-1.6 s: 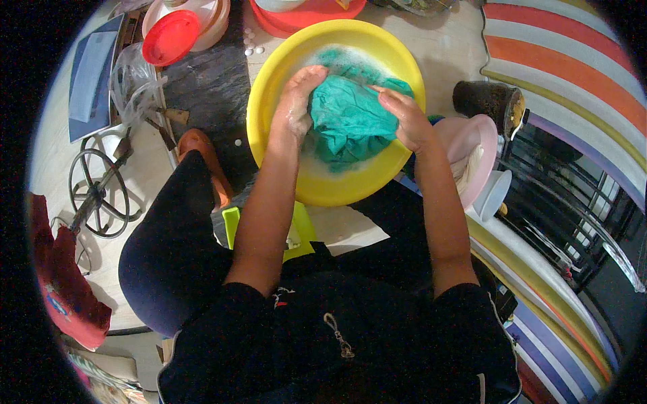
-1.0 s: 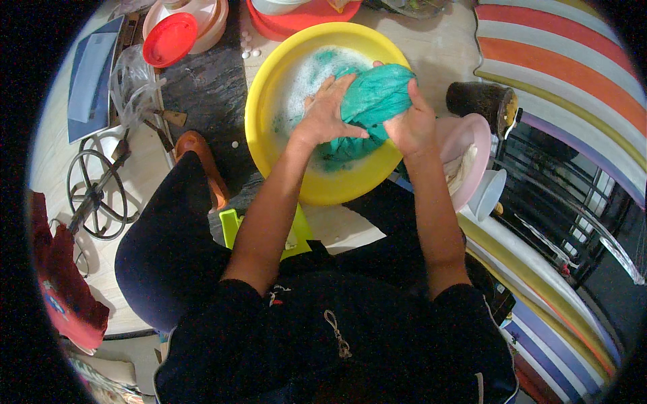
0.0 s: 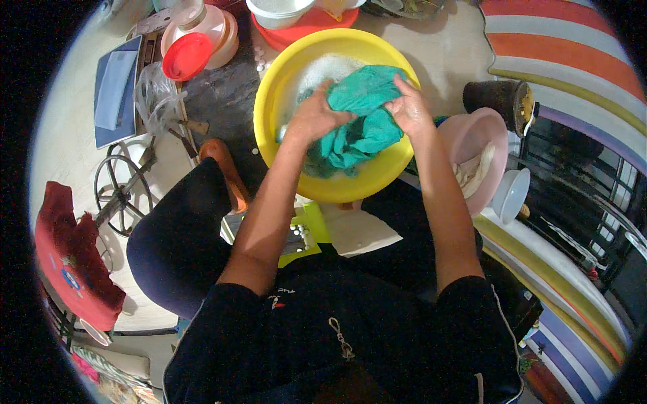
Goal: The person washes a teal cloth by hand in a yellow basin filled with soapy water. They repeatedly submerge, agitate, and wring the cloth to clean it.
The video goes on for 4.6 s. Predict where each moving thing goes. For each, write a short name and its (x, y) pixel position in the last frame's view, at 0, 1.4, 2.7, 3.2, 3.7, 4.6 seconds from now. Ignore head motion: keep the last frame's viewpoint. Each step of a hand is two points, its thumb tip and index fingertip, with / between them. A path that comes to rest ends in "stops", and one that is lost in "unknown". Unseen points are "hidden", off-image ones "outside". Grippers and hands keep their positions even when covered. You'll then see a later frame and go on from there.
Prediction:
teal cloth: (362, 113) (348, 120) (325, 115) (318, 114) (322, 120) (322, 113)
left hand: (350, 117)/(332, 86) (319, 91)/(347, 93) (334, 88)/(347, 90) (338, 95)/(347, 97) (341, 84)/(340, 83) (349, 95)/(358, 92)
right hand: (396, 74)/(385, 70) (374, 125)/(378, 120) (346, 127)/(353, 126) (336, 109)/(341, 103) (367, 109)/(371, 111) (354, 84)/(361, 73)

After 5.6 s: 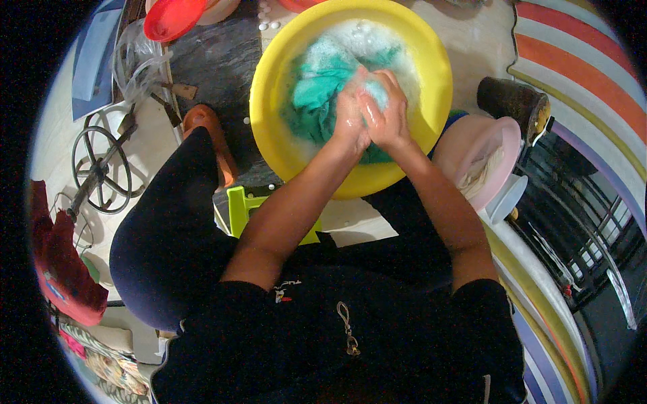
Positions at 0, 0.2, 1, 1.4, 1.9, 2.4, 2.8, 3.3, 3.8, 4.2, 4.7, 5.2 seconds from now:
teal cloth: (326, 96) (346, 96) (341, 96) (335, 93) (339, 98) (333, 95) (334, 91) (335, 89) (326, 92) (344, 99) (351, 101) (358, 105)
left hand: (357, 71)/(373, 77) (361, 64)/(372, 65) (342, 64)/(362, 71) (348, 70)/(361, 67) (348, 52)/(360, 56) (363, 79)/(370, 77) (367, 75)/(381, 72) (354, 64)/(375, 68) (351, 73)/(368, 77) (346, 74)/(368, 75) (331, 84)/(360, 78) (347, 120)/(336, 116)
right hand: (357, 93)/(367, 80) (412, 73)/(390, 68) (353, 115)/(373, 104) (343, 104)/(349, 99) (384, 96)/(389, 99) (370, 73)/(385, 75) (387, 58)/(392, 45) (369, 105)/(376, 85) (347, 97)/(361, 88) (398, 92)/(387, 90) (426, 128)/(424, 114) (391, 99)/(389, 90)

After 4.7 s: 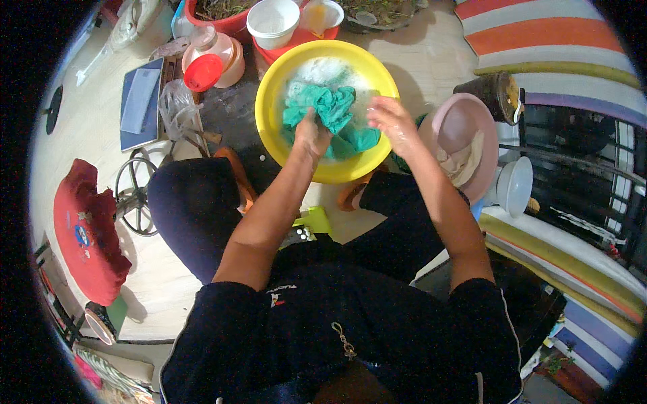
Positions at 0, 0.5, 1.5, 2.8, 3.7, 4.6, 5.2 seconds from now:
teal cloth: (326, 114) (328, 112) (333, 115) (336, 113) (334, 104) (322, 116) (319, 100)
left hand: (308, 104)/(328, 97) (326, 127)/(319, 129) (312, 79)/(319, 81) (323, 109)/(321, 95) (299, 85)/(294, 68) (304, 132)/(315, 103) (302, 68)/(315, 77)
right hand: (373, 107)/(373, 102) (343, 97)/(343, 94) (374, 92)/(358, 94) (391, 80)/(382, 78) (384, 100)/(388, 83) (318, 133)/(331, 108) (332, 116)/(328, 103)

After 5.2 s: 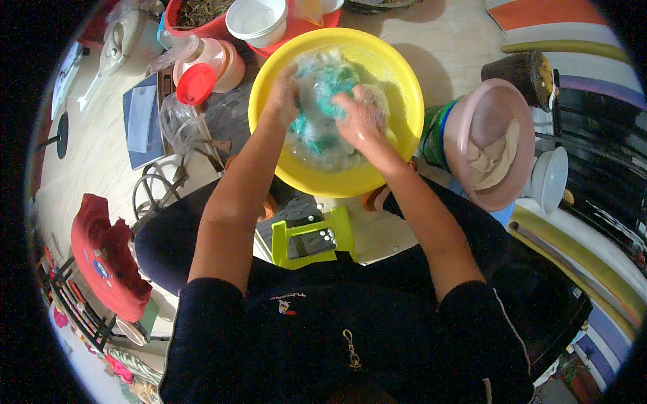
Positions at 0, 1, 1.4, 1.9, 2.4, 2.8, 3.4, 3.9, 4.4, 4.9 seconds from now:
teal cloth: (326, 99) (335, 139) (335, 115) (340, 125) (338, 146) (343, 114) (336, 107) (348, 115) (337, 109) (357, 102)
left hand: (301, 65)/(318, 72) (334, 121)/(321, 105) (321, 94)/(323, 93) (325, 134)/(315, 117) (333, 126)/(330, 119) (308, 97)/(310, 91) (327, 136)/(321, 113) (324, 145)/(325, 136) (321, 143)/(323, 129) (329, 148)/(323, 135)
right hand: (342, 117)/(336, 101) (336, 123)/(348, 120) (349, 82)/(359, 88) (358, 127)/(363, 98) (344, 117)/(348, 108) (379, 77)/(386, 79) (324, 124)/(335, 114) (342, 74)/(349, 81) (331, 114)/(344, 99) (377, 59)/(360, 64)

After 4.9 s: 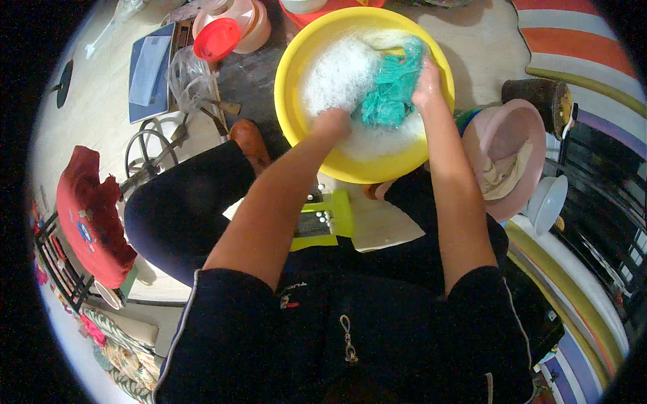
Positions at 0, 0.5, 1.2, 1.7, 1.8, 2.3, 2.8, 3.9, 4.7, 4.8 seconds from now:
teal cloth: (390, 89) (389, 95) (382, 102) (363, 123) (372, 114) (380, 85) (384, 89) (367, 104) (378, 110) (375, 101)
left hand: (350, 128)/(346, 114) (339, 103)/(335, 85) (343, 113)/(342, 93) (342, 116)/(346, 97) (354, 106)/(356, 93) (354, 95)/(351, 86) (348, 93)/(350, 84) (336, 119)/(342, 103) (342, 120)/(341, 115) (341, 122)/(340, 118)
right hand: (421, 52)/(403, 53) (457, 57)/(443, 71) (428, 70)/(429, 68) (357, 82)/(366, 81) (366, 73)/(373, 75) (353, 89)/(371, 73) (399, 47)/(400, 49) (369, 69)/(375, 72) (361, 58)/(377, 41) (365, 73)/(380, 54)

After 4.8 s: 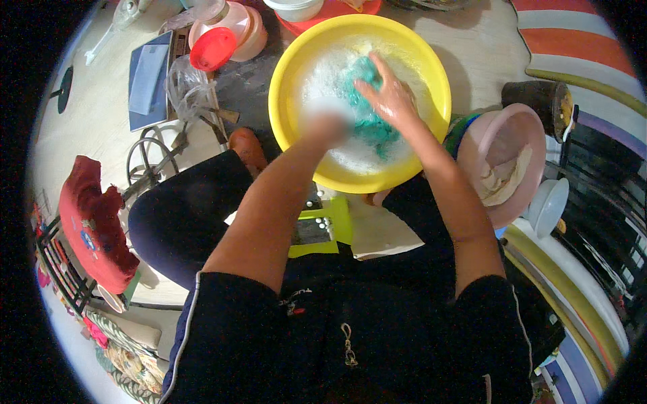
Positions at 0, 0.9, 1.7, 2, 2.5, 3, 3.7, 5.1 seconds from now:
teal cloth: (369, 109) (371, 105) (361, 98) (366, 86) (375, 103) (368, 111) (366, 140) (352, 110)
left hand: (336, 131)/(335, 126) (339, 136)/(335, 130) (333, 134)/(331, 126) (346, 123)/(344, 109) (357, 118)/(337, 104) (363, 101)/(359, 59) (350, 145)/(365, 117) (354, 143)/(359, 133)
right hand: (357, 83)/(373, 62) (372, 118)/(380, 114) (343, 120)/(355, 116) (356, 98)/(365, 94) (412, 90)/(394, 81) (370, 131)/(369, 130) (359, 77)/(375, 66) (350, 122)/(359, 113)

